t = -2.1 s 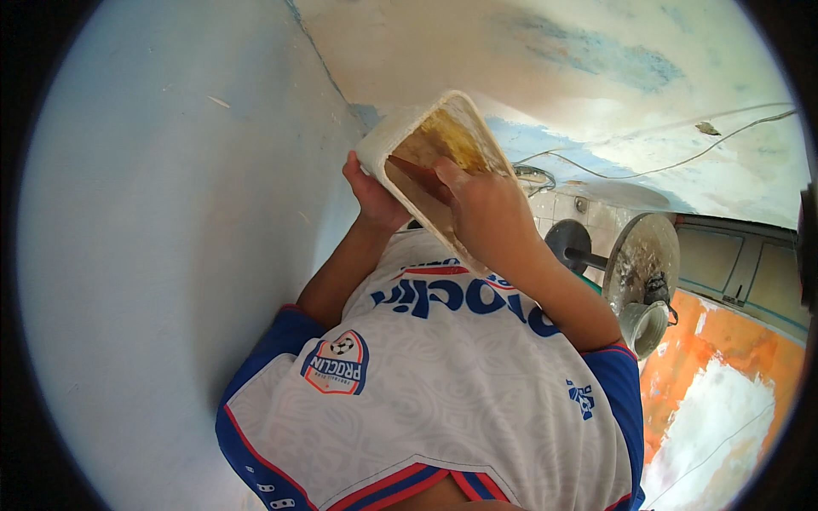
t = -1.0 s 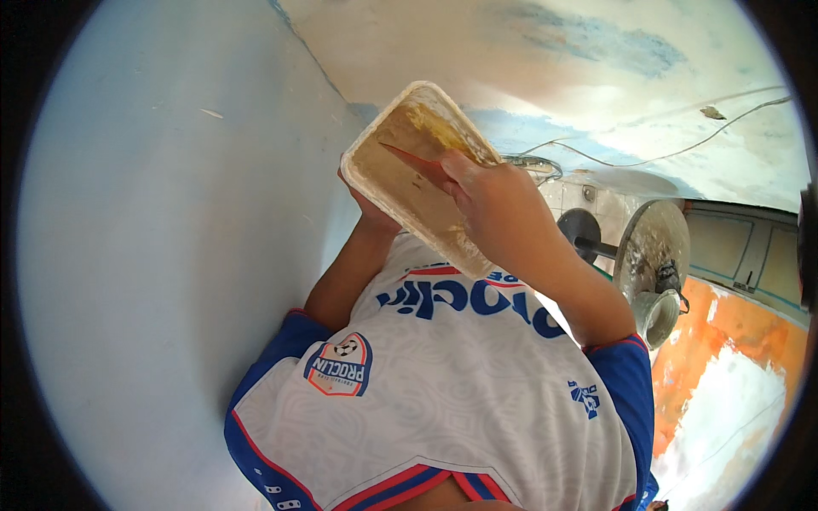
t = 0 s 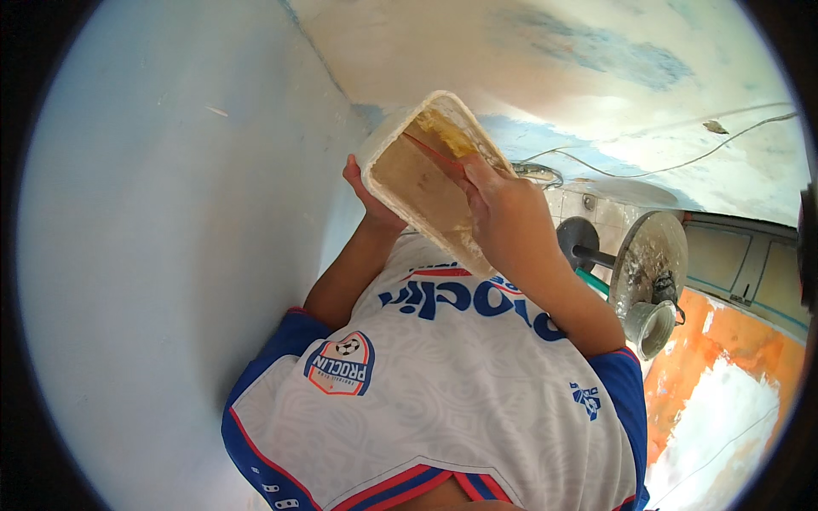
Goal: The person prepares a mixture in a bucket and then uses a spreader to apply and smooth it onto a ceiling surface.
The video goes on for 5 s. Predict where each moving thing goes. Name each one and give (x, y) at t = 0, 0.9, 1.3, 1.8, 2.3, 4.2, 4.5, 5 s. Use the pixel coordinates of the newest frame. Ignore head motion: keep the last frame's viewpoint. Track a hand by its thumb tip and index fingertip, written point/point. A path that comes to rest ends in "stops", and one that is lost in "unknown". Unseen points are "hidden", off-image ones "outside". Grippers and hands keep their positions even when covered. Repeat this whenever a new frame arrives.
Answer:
white rectangular plastic tub: (437, 176) (490, 181) (540, 195) (564, 216) (570, 214) (483, 225) (480, 223) (472, 224)
red plastic spreader: (441, 161) (509, 178) (556, 213) (604, 226) (590, 241) (476, 237) (477, 242) (491, 223)
left hand: (350, 156)/(410, 129) (399, 151)/(457, 125) (457, 166)/(510, 142) (503, 191)/(548, 165) (503, 199)/(550, 173) (403, 186)/(464, 171) (399, 186)/(457, 170) (396, 186)/(453, 171)
right hand: (478, 200)/(461, 163) (530, 203)/(522, 185) (572, 230)/(566, 214) (618, 244)/(616, 229) (603, 253)/(599, 241) (493, 251)/(495, 233) (495, 253)/(497, 242) (497, 244)/(502, 230)

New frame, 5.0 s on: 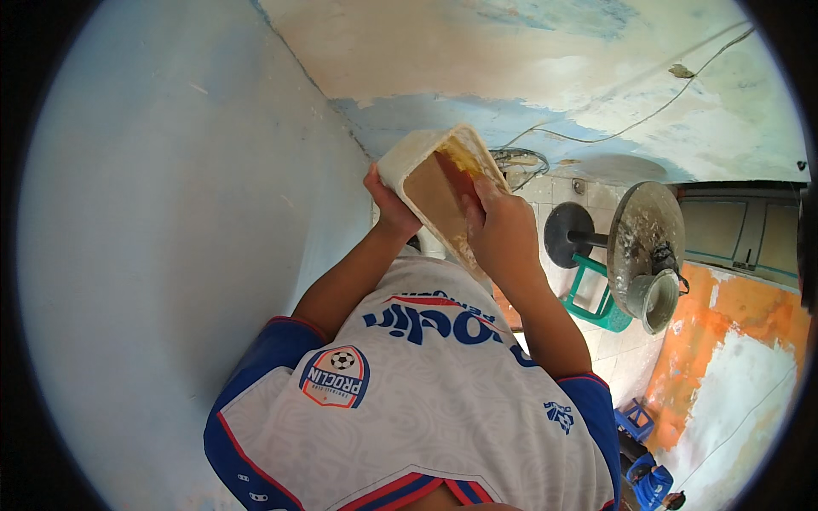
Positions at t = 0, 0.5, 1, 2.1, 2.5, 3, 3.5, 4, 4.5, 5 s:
white rectangular plastic tub: (446, 192) (467, 178) (498, 146) (494, 131) (477, 137) (438, 148) (413, 166) (405, 168) (418, 146) (443, 155)
red plastic spreader: (459, 181) (480, 168) (511, 144) (557, 126) (514, 145) (462, 173) (440, 174) (408, 173) (465, 160) (468, 159)
left hand: (368, 162)/(421, 143) (389, 146)/(440, 130) (420, 116)/(473, 98) (439, 99)/(493, 102) (407, 105)/(463, 98) (349, 141)/(395, 111) (328, 159)/(371, 123) (316, 156)/(363, 123) (321, 145)/(373, 108) (360, 126)/(422, 109)
right hand: (468, 201)/(472, 188) (489, 189)/(491, 178) (530, 161)/(528, 147) (594, 145)/(581, 115) (559, 180)/(529, 138) (487, 182)/(482, 154) (466, 191)/(444, 163) (454, 203)/(425, 173) (507, 176)/(512, 161) (508, 187)/(491, 174)

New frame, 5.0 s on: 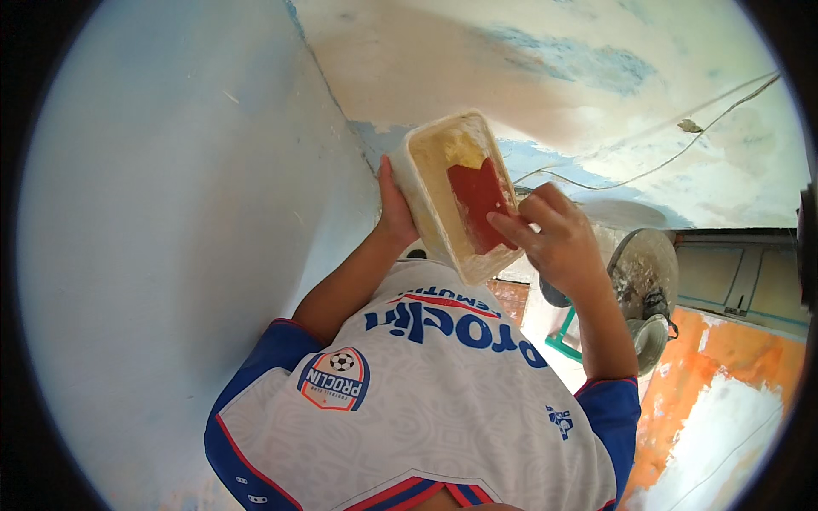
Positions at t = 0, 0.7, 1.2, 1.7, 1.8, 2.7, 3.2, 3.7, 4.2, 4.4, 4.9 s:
white rectangular plastic tub: (455, 194) (444, 186) (453, 169) (455, 171) (461, 172) (539, 181) (553, 188) (543, 190) (552, 186) (548, 186) (517, 189)
red plastic spreader: (481, 204) (457, 182) (449, 170) (463, 156) (470, 156) (557, 175) (569, 199) (574, 185) (571, 194) (567, 197) (541, 198)
left hand: (379, 156)/(440, 147) (362, 163)/(419, 140) (363, 149)/(427, 125) (374, 148)/(431, 126) (378, 148)/(433, 126) (461, 167)/(509, 138) (488, 187)/(523, 153) (480, 192)/(518, 155) (485, 188)/(519, 148) (482, 186)/(513, 147) (442, 178)/(477, 145)
right hand: (515, 234)/(501, 221) (481, 208)/(484, 181) (474, 194)/(468, 173) (487, 190)/(479, 170) (492, 190)/(483, 170) (575, 206)/(569, 175) (591, 213)/(581, 193) (594, 205)/(581, 189) (594, 213)/(583, 187) (589, 215)/(577, 197) (568, 213)/(552, 198)

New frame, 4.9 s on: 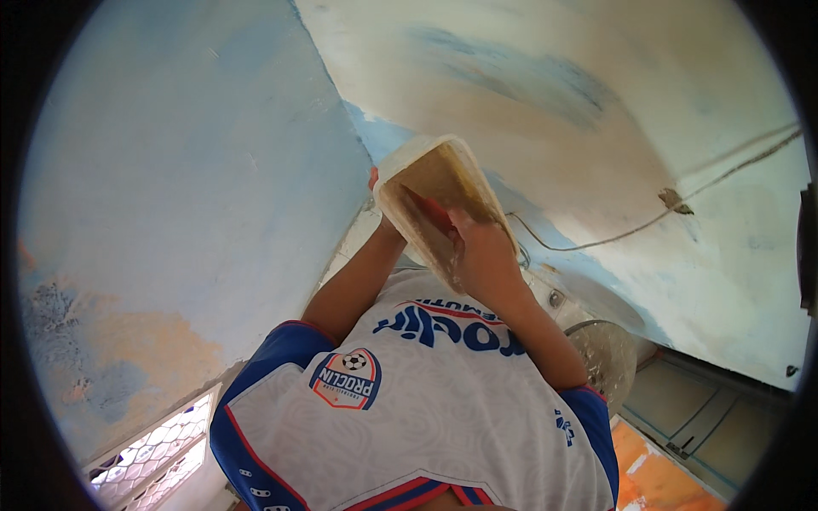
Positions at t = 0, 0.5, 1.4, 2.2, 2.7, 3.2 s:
white rectangular plastic tub: (442, 206) (402, 169) (359, 141) (358, 145) (377, 146) (382, 151)
red plastic spreader: (432, 211) (393, 150) (337, 133) (378, 132) (414, 126) (418, 139)
left hand: (368, 166)/(417, 149) (338, 130)/(386, 120) (309, 101)/(356, 95) (313, 107)/(361, 106) (323, 110)/(369, 111) (327, 122)/(373, 121)
right hand: (459, 238)/(448, 216) (411, 181)/(410, 151) (350, 148)/(356, 125) (384, 145)/(402, 123) (424, 128)/(441, 114) (434, 142)/(447, 126)

